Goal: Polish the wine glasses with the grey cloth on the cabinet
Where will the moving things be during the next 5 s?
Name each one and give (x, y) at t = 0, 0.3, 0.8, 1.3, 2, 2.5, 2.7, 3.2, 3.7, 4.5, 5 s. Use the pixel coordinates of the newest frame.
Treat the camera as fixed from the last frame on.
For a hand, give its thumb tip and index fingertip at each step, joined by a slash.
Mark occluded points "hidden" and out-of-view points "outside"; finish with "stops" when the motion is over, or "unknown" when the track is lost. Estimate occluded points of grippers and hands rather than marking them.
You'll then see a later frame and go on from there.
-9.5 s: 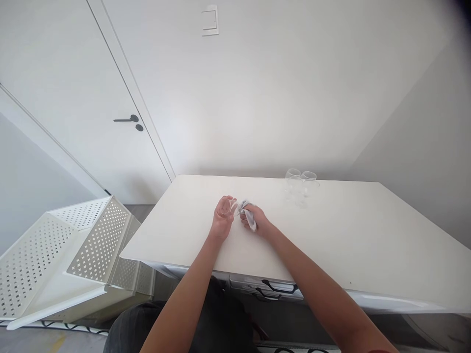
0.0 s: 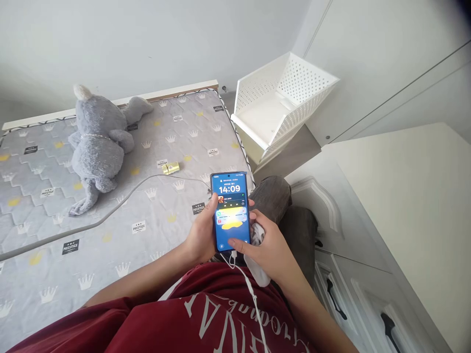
grey cloth: (257, 250) (258, 251) (269, 222) (277, 240) (287, 250) (280, 249) (277, 252) (267, 255) (263, 255) (266, 255) (266, 259)
smartphone: (231, 212) (232, 212) (237, 219) (235, 216) (232, 212) stops
left hand: (215, 192)/(243, 197) (216, 193)/(245, 198) (224, 198)/(249, 198) (221, 192)/(249, 200) (217, 190)/(246, 197) stops
right hand: (229, 239)/(237, 221) (230, 239)/(239, 223) (251, 215)/(254, 184) (258, 225)/(245, 211) (270, 230)/(259, 221) (263, 230)/(254, 223) (260, 232)/(250, 224) (248, 243)/(240, 239) (245, 244)/(238, 240) (248, 242)/(240, 240) (249, 248)/(242, 245)

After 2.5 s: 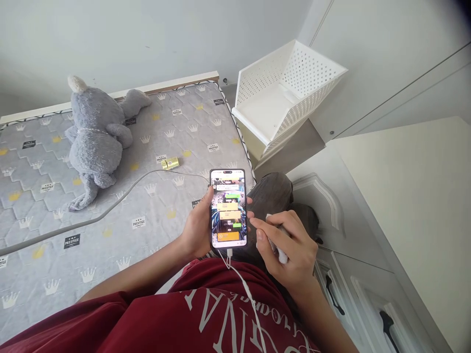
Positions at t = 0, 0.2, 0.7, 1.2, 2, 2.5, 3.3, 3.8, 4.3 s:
grey cloth: (280, 249) (277, 252) (266, 254) (262, 254) (265, 254) (265, 259) (267, 258) (264, 259) (260, 266)
white phone cable: (247, 289) (248, 288) (249, 287) (249, 287) (249, 288) (251, 290) (251, 290) (250, 292) (249, 299)
left hand: (213, 186)/(241, 189) (214, 185)/(242, 188) (217, 186)/(244, 188) (215, 185)/(244, 190) (216, 186)/(246, 196) (215, 185)/(247, 196) (220, 192)/(248, 199) (219, 190)/(245, 194) (229, 199)/(249, 203)
right hand: (262, 229)/(253, 221) (259, 230)/(249, 223) (247, 241)/(239, 238) (244, 242)/(236, 239) (247, 241)/(239, 238) (248, 247)/(240, 244) (247, 250)/(241, 246) (244, 253)/(239, 249) (240, 261)/(233, 257)

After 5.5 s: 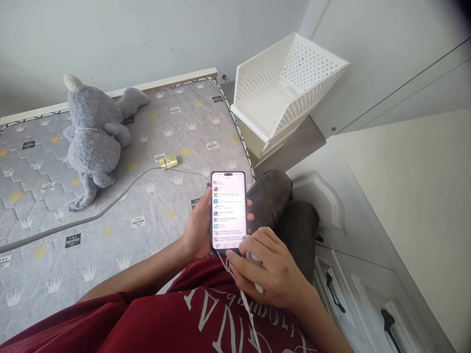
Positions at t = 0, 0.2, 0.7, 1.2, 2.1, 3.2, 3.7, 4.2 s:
grey cloth: (255, 265) (254, 265) (255, 262) (280, 259) (374, 286) hidden hidden (438, 325)
smartphone: (229, 211) (229, 211) (229, 210) (231, 209) (235, 209) (234, 211) (234, 211) (253, 218)
white phone cable: (244, 298) (244, 297) (247, 292) (249, 285) (252, 290) (251, 288) (248, 288) (254, 305)
left hand: (212, 186)/(244, 192) (212, 186)/(243, 193) (213, 187)/(245, 193) (217, 186)/(245, 193) (220, 183)/(249, 193) (219, 186)/(250, 195) (219, 185)/(250, 197) (237, 184)/(275, 207)
right hand: (235, 260)/(230, 256) (235, 259)/(230, 256) (237, 252)/(231, 249) (263, 250)/(254, 244) (366, 263)/(362, 261) unknown

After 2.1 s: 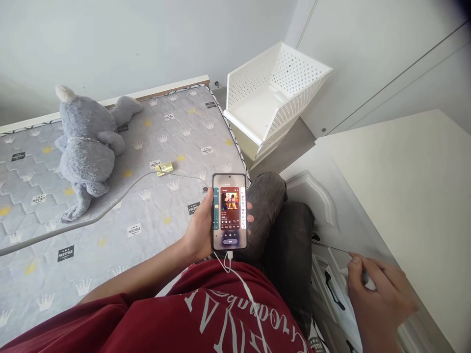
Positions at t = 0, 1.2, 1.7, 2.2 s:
grey cloth: (367, 280) hidden hidden (430, 315)
smartphone: (230, 212) (229, 214) (228, 214) (246, 220)
white phone cable: (248, 291) (247, 289) (245, 289) (250, 305)
left hand: (214, 188)/(243, 196) (213, 190)/(244, 198) (213, 189)/(244, 199) (230, 187)/(267, 208)

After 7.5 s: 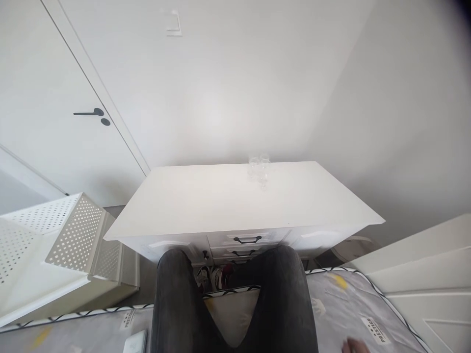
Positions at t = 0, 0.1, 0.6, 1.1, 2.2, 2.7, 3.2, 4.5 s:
grey cloth: hidden (328, 304) (285, 206) (273, 184) (234, 185) (202, 186) (226, 186) (255, 164)
clear wine glass: (264, 174) (264, 174) (264, 174) (267, 175) (230, 177) (196, 175) (199, 172) (199, 172)
clear wine glass: (264, 163) (264, 163) (264, 163) (264, 163) (229, 164) (199, 165) stops
clear wine glass: (254, 163) (254, 163) (254, 163) (254, 163) (196, 164) (181, 165) stops
clear wine glass: (253, 174) (253, 174) (253, 174) (253, 174) (194, 174) (176, 176) (171, 187) (238, 165)

